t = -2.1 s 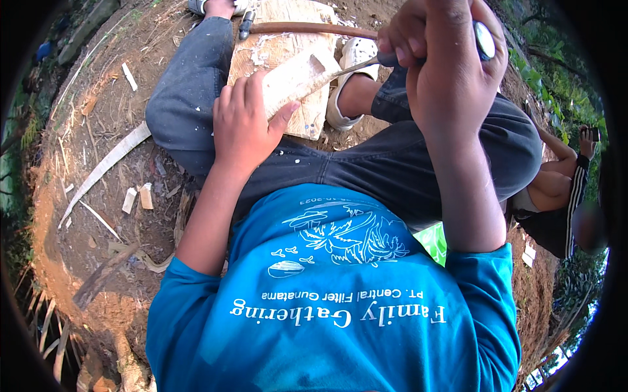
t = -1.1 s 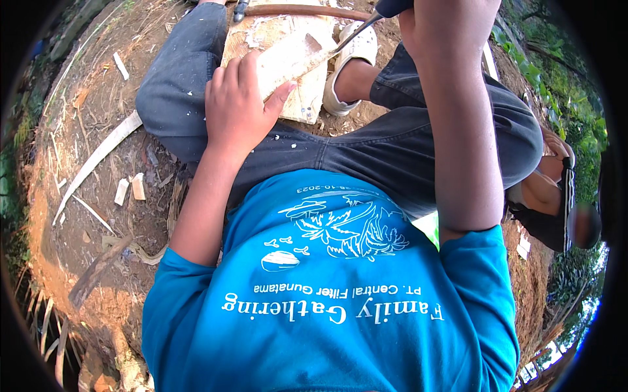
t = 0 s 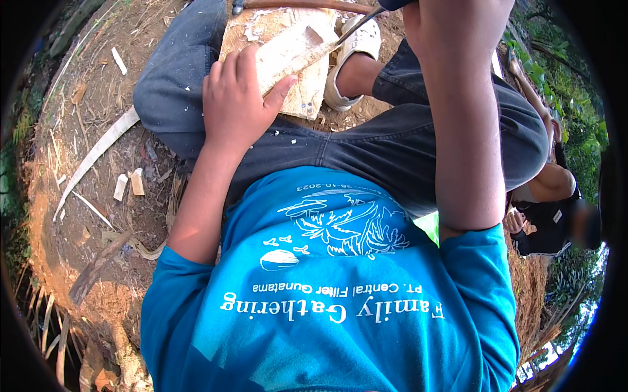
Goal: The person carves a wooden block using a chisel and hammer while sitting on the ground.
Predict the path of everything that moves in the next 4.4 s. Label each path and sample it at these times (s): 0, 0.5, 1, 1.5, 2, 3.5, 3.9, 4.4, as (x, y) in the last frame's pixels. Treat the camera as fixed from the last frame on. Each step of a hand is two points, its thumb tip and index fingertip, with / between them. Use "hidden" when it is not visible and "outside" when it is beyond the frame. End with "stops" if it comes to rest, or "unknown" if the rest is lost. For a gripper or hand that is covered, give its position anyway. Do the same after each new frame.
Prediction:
blue-handled chisel: (388, 6) (386, 10) (343, 22) (337, 15) (369, 37) (320, 18) (395, 33) (391, 47)

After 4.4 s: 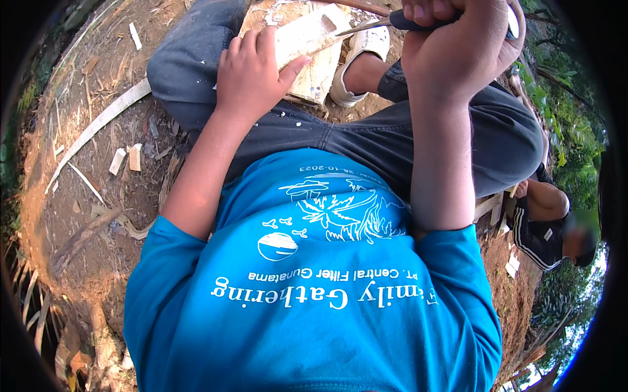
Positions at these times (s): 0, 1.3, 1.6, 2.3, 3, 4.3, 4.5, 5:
blue-handled chisel: (400, 20) (381, 19) (355, 23) (381, 28) (407, 36) (425, 10) (420, 12) (422, 29)
right hand: outside/(465, 5) outside outside outside (488, 17)/(460, 22) outside/(491, 13) outside/(490, 15) (516, 33)/(490, 51)

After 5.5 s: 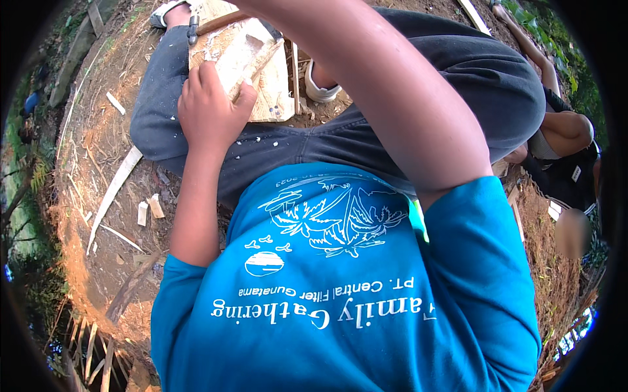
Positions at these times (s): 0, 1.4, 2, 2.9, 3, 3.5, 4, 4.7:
blue-handled chisel: (271, 28) (281, 15) (358, 20) (274, 18) (277, 15) (262, 24) (287, 22) (265, 21)
carved pale wooden block: (238, 61) (237, 54) (232, 55) (231, 56) (237, 52) (227, 59) (232, 52) (230, 47)
left hand: (246, 84)/(215, 71) (256, 75)/(212, 68) (254, 73)/(211, 74) (252, 73)/(211, 79) (257, 69)/(216, 74) (242, 74)/(208, 76) (244, 66)/(212, 75) (238, 63)/(211, 70)

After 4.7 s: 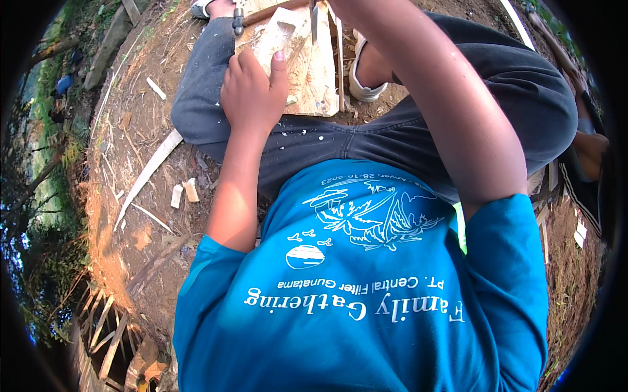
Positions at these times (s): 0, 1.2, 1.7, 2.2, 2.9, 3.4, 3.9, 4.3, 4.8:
blue-handled chisel: (314, 17) (382, 47) (408, 49) (305, 44) (354, 28) (354, 47) (307, 30) (385, 43) (369, 35)
carved pale wooden block: (275, 41) (279, 56) (279, 56) (275, 50) stops
left hand: (283, 57)/(255, 63) (296, 79)/(254, 61) (310, 89)/(254, 61) (306, 78)/(253, 62) (307, 75)/(253, 61) (308, 80)/(254, 60) (302, 76)/(251, 63) (297, 68)/(254, 43) (296, 65)/(255, 46)

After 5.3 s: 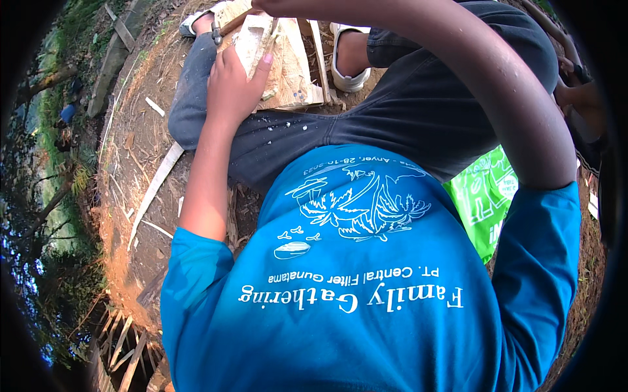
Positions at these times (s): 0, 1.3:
blue-handled chisel: (273, 26) (271, 6)
carved pale wooden block: (252, 45) (249, 7)
left hand: (270, 60)/(238, 51) (287, 14)/(282, 17)
right hand: (268, 0)/outside outside

